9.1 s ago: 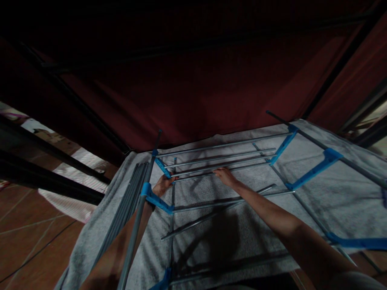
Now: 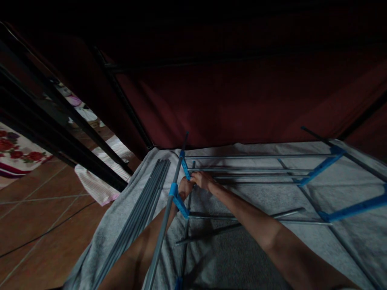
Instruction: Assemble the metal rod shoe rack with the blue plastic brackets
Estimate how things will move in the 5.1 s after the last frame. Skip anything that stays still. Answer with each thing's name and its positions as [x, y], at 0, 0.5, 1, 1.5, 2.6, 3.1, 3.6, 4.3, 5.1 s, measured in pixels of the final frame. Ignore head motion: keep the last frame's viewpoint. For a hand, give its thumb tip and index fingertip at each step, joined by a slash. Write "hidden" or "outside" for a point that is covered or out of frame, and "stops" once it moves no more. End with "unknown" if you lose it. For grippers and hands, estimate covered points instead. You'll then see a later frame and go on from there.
right hand: [191, 180]/[191, 182] [191, 179]/[189, 177] [268, 193]/[264, 184] [312, 172]/[315, 169] unknown

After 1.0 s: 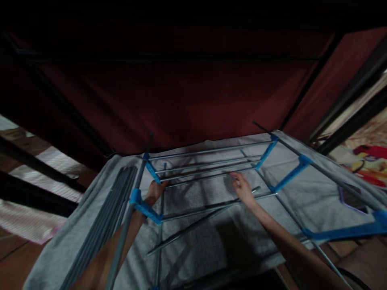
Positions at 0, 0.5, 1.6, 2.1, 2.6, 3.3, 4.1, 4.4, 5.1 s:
left hand: [169, 179]/[168, 184] [171, 181]/[167, 177] [165, 183]/[161, 180] [136, 174]/[131, 171] [177, 166]/[173, 161] [243, 161]/[244, 157] [247, 157]/[248, 157] stops
right hand: [233, 182]/[230, 175] [263, 158]/[264, 156] unknown

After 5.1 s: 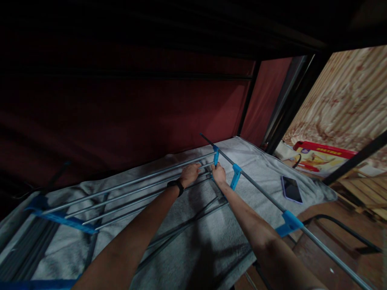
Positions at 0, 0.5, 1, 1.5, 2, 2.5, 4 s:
left hand: [199, 171]/[202, 171] [199, 171]/[201, 171] [200, 171]/[202, 171] [196, 185]/[201, 179] outside [27, 229]/[59, 208] [50, 209]/[71, 202]

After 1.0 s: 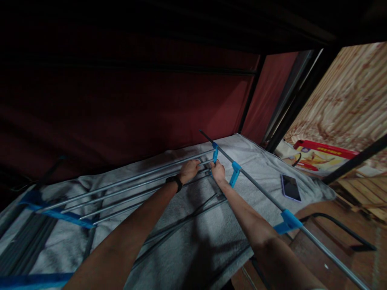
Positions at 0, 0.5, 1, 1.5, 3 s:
metal rod shoe rack with blue brackets: [179, 222] [175, 224] [176, 226] [169, 233] [168, 231]
left hand: [199, 168]/[201, 168] [196, 182]/[201, 176] outside [23, 223]/[56, 202] [46, 203]/[69, 197]

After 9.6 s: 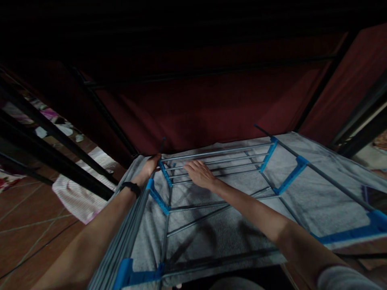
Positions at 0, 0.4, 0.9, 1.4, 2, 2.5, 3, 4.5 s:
metal rod shoe rack with blue brackets: [224, 201] [225, 201] [228, 200] [226, 201] [224, 203] [224, 201] [227, 199] [221, 190]
right hand: [189, 171]/[184, 169] [241, 176]/[236, 171] [252, 161]/[248, 154] [251, 158]/[248, 156] [269, 178]/[264, 171] [280, 194]/[278, 190] [283, 183]/[283, 184] [269, 192]/[269, 182]

